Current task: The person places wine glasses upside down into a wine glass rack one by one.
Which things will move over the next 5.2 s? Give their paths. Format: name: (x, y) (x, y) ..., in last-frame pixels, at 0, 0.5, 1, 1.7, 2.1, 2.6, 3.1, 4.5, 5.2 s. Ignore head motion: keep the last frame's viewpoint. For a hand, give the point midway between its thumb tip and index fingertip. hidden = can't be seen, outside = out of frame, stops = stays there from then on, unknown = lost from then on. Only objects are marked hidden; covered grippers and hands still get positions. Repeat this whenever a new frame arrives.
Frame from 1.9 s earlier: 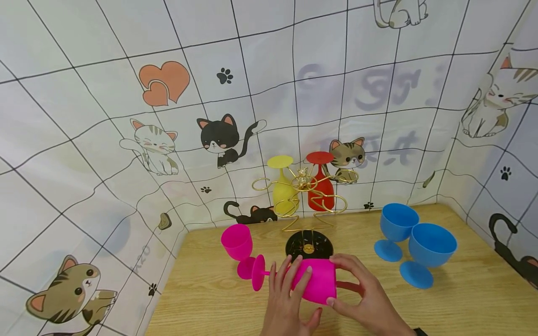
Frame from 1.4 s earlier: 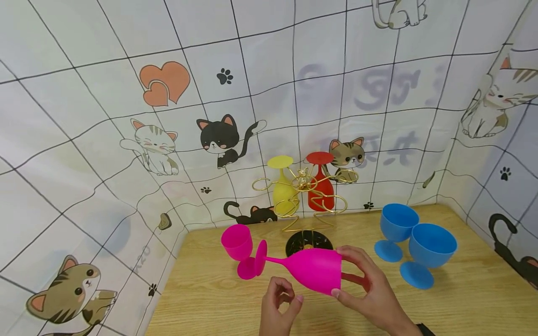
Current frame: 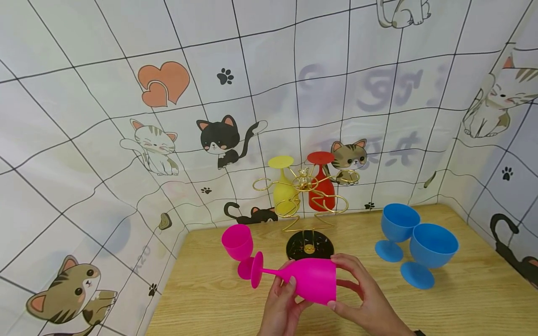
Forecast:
pink plastic wine glass: (305, 278) (308, 279) (313, 282) (314, 283) (313, 284) (313, 283) (311, 278) (302, 275) (269, 266)
left hand: (298, 268) (300, 266) (309, 270) (316, 275) (316, 277) (313, 275) (304, 269) (313, 275) (276, 266)
right hand: (333, 276) (334, 274) (331, 277) (324, 288) (324, 293) (323, 292) (320, 286) (318, 284) (332, 287)

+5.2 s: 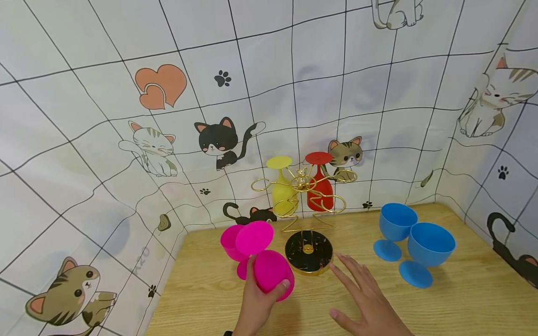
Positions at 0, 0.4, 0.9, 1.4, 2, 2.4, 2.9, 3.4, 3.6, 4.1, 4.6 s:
pink plastic wine glass: (268, 266) (248, 246) (240, 225) (239, 210) (247, 201) (254, 199) (260, 199) (268, 199) (269, 200) (265, 203) (265, 207)
left hand: (276, 265) (256, 244) (249, 227) (247, 210) (253, 199) (259, 198) (266, 199) (274, 201) (274, 203) (272, 203) (270, 208)
right hand: (331, 286) (336, 285) (338, 285) (342, 285) (343, 284) (345, 285) stops

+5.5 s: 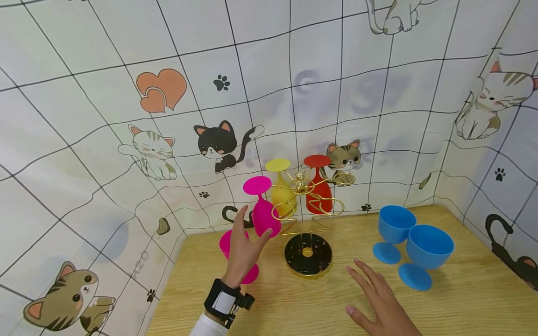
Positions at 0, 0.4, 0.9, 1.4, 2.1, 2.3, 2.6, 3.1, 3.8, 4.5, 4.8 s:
blue plastic wine glass: (426, 253) (426, 253) (426, 253) (426, 253) (426, 253) (426, 253) (426, 253) (426, 251) (426, 254) (411, 254) (396, 258)
left hand: (263, 218) (285, 252) (316, 287) (318, 294) (319, 298) (319, 298) (319, 299) (319, 300) (319, 300) (314, 295) (313, 292)
right hand: (346, 285) (345, 285) (342, 291) (345, 290) (407, 242) (423, 236) (434, 235) (440, 238) (434, 242) (418, 242) (402, 245)

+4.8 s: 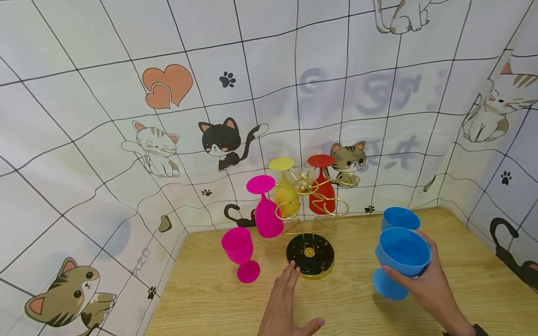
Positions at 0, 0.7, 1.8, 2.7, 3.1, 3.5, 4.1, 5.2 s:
blue plastic wine glass: (401, 260) (359, 273) (326, 293) (317, 296) (314, 293) (306, 284) stops
left hand: (316, 293) (320, 287) (321, 285) (322, 294) (319, 288) (313, 281) (316, 283) (318, 288)
right hand: (407, 248) (362, 260) (325, 281) (317, 287) (320, 281) (332, 274) (338, 273) (329, 280)

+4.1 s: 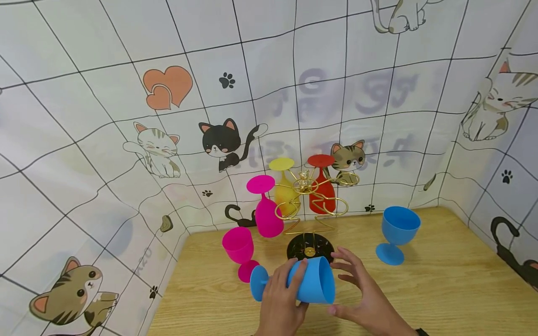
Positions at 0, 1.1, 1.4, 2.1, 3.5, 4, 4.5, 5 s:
blue plastic wine glass: (306, 282) (306, 283) (307, 282) (311, 272) (309, 280) (313, 283) stops
left hand: (315, 282) (318, 287) (321, 288) (307, 284) (299, 267) (304, 270) (309, 273) (315, 277)
right hand: (337, 272) (328, 279) (329, 278) (337, 270) (334, 275) (331, 278) (326, 284) (322, 290)

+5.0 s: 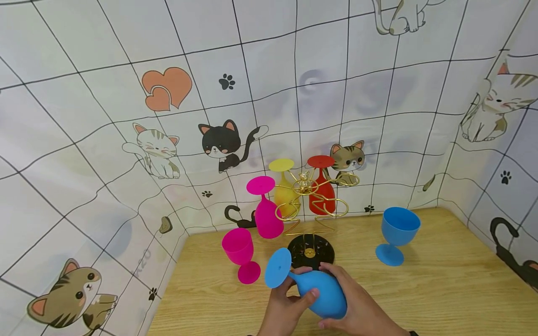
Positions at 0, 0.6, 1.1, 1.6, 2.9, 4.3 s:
blue plastic wine glass: (315, 287) (315, 285) (317, 282) (319, 282) (329, 287) (372, 234)
left hand: (316, 277) (312, 274) (315, 277) (317, 278) (329, 281) (313, 281)
right hand: (322, 291) (321, 289) (323, 285) (324, 286) (329, 285) (374, 235)

